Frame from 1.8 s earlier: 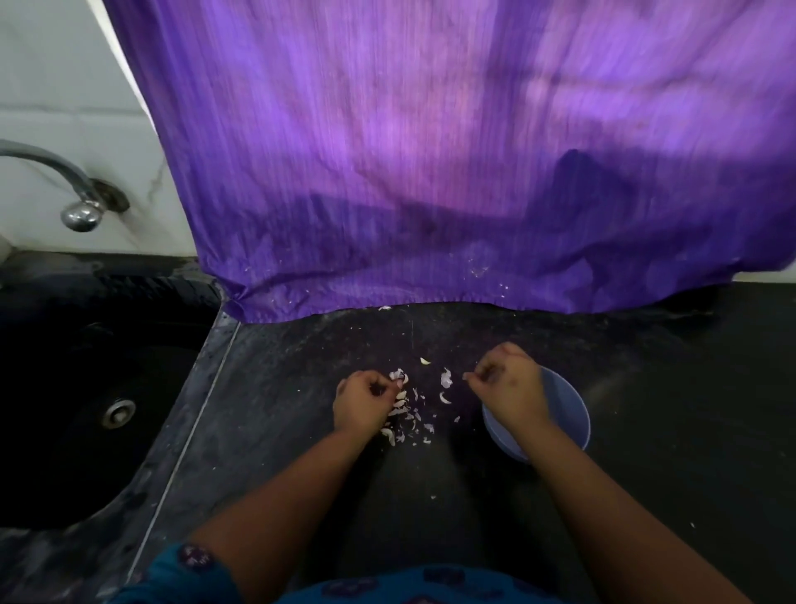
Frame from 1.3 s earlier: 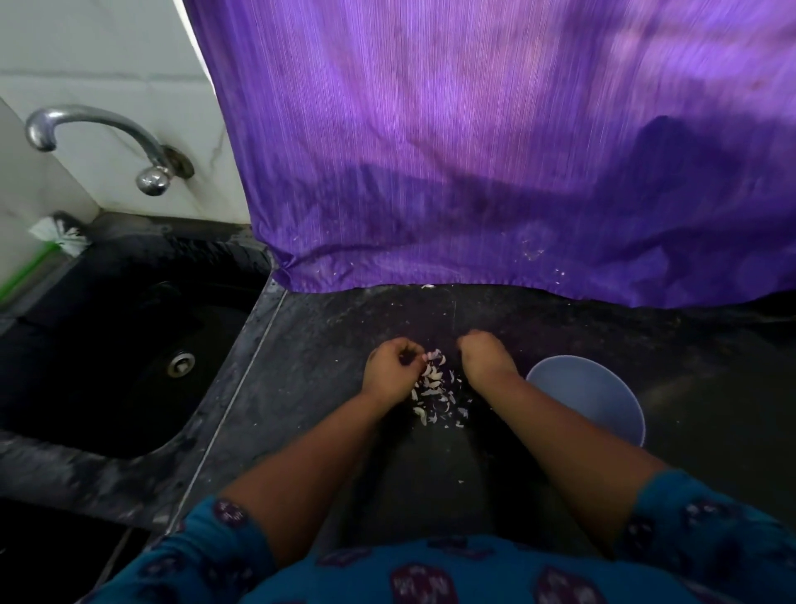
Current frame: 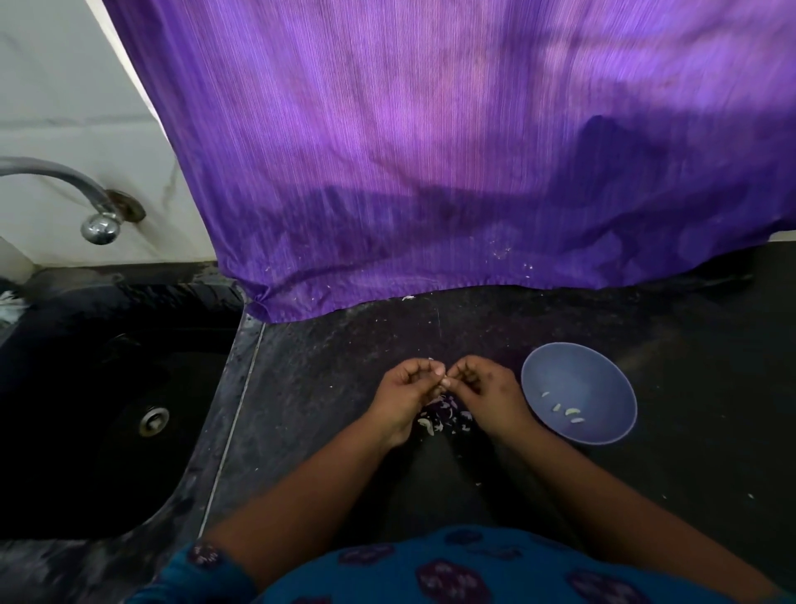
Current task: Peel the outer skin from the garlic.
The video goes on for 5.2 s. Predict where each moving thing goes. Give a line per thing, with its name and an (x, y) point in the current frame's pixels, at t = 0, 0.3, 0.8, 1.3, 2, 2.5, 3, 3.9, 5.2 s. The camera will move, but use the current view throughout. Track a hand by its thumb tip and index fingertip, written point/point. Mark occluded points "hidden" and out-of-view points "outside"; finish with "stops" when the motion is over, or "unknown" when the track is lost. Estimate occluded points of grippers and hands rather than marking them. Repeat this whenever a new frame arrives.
small garlic clove: (443, 376) (440, 376) (439, 369) (447, 369) (447, 369) (447, 370) (443, 369) hidden (454, 359)
left hand: (442, 372)/(446, 371) (435, 376)/(440, 370) (435, 372)/(438, 361) (443, 373)/(451, 370) (444, 377)/(451, 373) (441, 372)/(447, 368) (443, 375)/(450, 369) (424, 364)/(423, 363) (451, 359)/(454, 357)
right hand: (445, 381)/(446, 380) (448, 380)/(446, 376) (440, 379)/(444, 373) (450, 371)/(450, 367) (450, 369)/(449, 368) (451, 370)/(449, 370) (444, 372)/(446, 365) (451, 346)/(448, 344) (454, 361)/(452, 357)

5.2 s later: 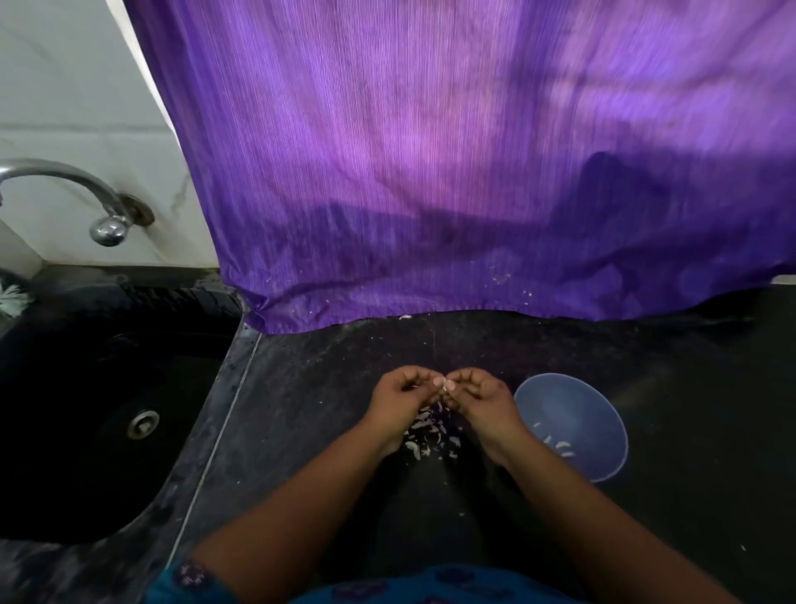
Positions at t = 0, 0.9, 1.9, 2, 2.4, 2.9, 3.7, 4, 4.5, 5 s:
small garlic clove: (445, 384) (456, 388) (440, 385) (443, 383) (441, 387) (435, 385) (423, 380) (426, 382) (430, 388) (434, 391)
left hand: (442, 384)/(445, 382) (447, 389)/(456, 392) (435, 387)/(440, 386) (437, 386)/(442, 385) (434, 387)/(441, 385) (431, 385)/(438, 381) (420, 386)/(430, 374) (427, 388)/(430, 376) (427, 395)/(431, 383) (428, 392)/(419, 367)
right hand: (445, 385)/(443, 381) (455, 387)/(453, 380) (441, 384)/(439, 380) (445, 381)/(444, 381) (448, 387)/(444, 388) (449, 390)/(445, 392) (459, 393)/(454, 387) (440, 381)/(441, 374) (433, 397)/(436, 376) (437, 393)/(432, 386)

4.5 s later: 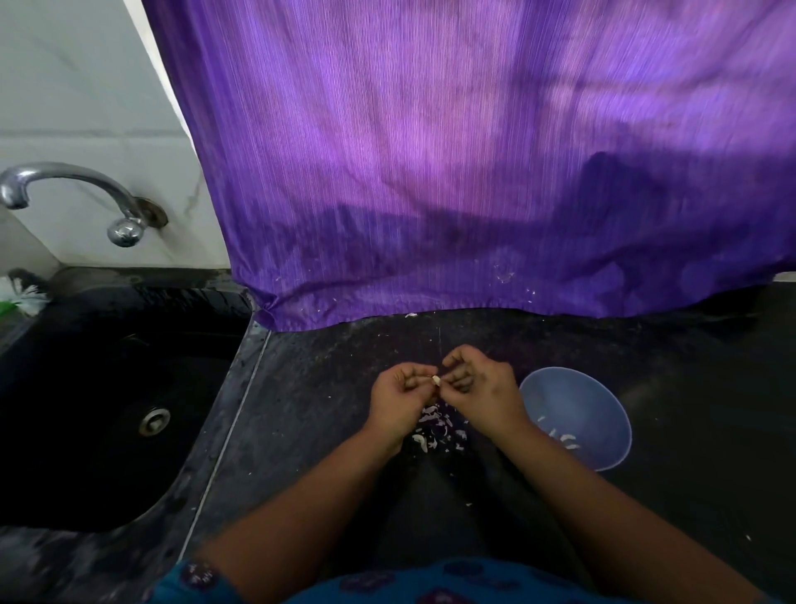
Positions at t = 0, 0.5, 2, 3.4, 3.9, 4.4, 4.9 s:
left hand: (433, 387)/(438, 375) (435, 384)/(426, 360) (438, 386)/(444, 385) (433, 373)/(440, 368) stops
right hand: (440, 388)/(442, 368) (443, 384)/(439, 378) (442, 390)/(443, 376) (450, 370)/(443, 366) (446, 384)/(450, 380) (438, 377)/(444, 357) (444, 373)/(449, 356)

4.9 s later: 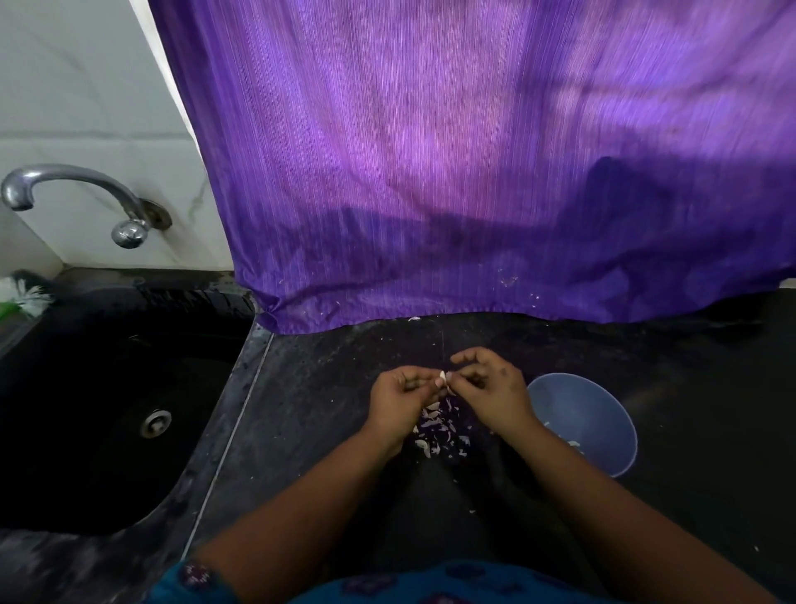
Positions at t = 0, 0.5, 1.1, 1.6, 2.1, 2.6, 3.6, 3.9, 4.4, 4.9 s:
small garlic clove: (443, 376) (446, 377) (438, 378) (437, 384) (440, 386) (441, 383) (445, 385) (450, 387) (456, 393) (452, 401)
left hand: (443, 382)/(445, 377) (447, 385)/(448, 378) (438, 388)/(434, 371) (439, 386)/(434, 373) (440, 389)/(438, 373) (441, 388)/(437, 372) (427, 397)/(423, 389) (442, 382)/(447, 379) (454, 394)/(459, 393) (451, 403)/(457, 401)
right hand: (447, 378)/(453, 361) (450, 377)/(461, 370) (443, 381)/(442, 379) (439, 383)/(438, 382) (443, 388)/(441, 388) (445, 386)/(444, 390) (442, 394)/(444, 382) (445, 398)/(450, 387) (453, 401)/(459, 397) (452, 406)/(455, 407)

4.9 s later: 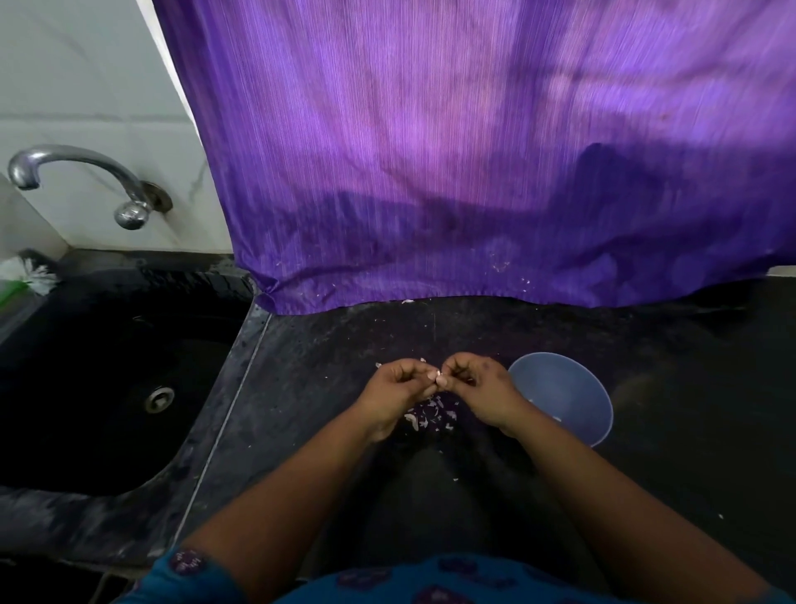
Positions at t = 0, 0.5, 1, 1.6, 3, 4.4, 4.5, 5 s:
small garlic clove: (438, 375) (418, 356) (409, 356) (415, 347) (421, 350) (462, 376) (505, 381) (515, 393)
left hand: (436, 377)/(442, 375) (415, 355)/(423, 352) (410, 356)/(421, 354) (417, 349)/(417, 345) (421, 350)/(418, 353) (415, 357)/(410, 380) (415, 360)/(402, 388) (401, 390)/(401, 382)
right hand: (438, 380)/(440, 380) (430, 357)/(431, 357) (433, 362)/(434, 356) (416, 352)/(428, 347) (422, 353)/(420, 341) (461, 379)/(466, 374) (499, 383)/(502, 376) (541, 380)/(529, 383)

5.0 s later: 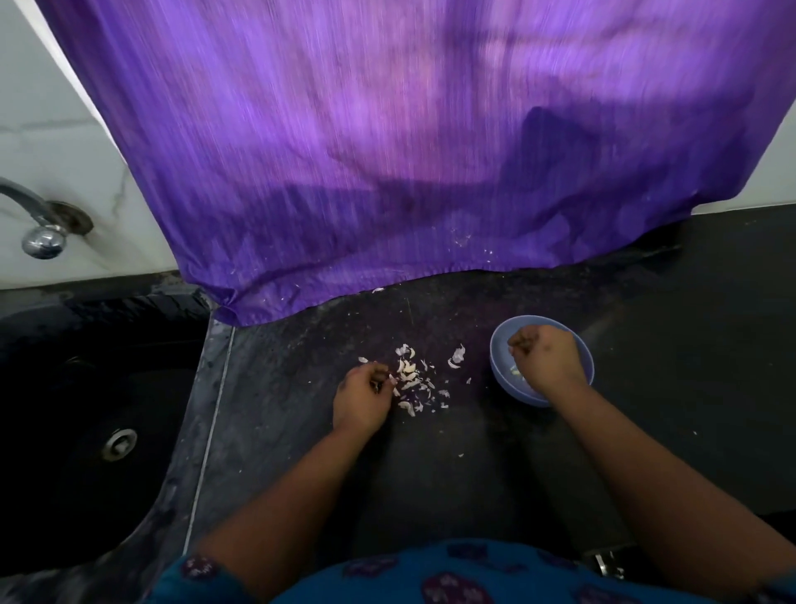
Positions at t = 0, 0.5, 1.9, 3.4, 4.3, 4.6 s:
small garlic clove: hidden (402, 370) (405, 351) stops
left hand: (391, 379)/(389, 371) (379, 370)/(376, 385) (398, 356)/(403, 355) (403, 352)/(409, 345) stops
right hand: (525, 343)/(513, 348) (419, 367)/(400, 362) (406, 355)/(406, 350) (408, 348)/(409, 343) stops

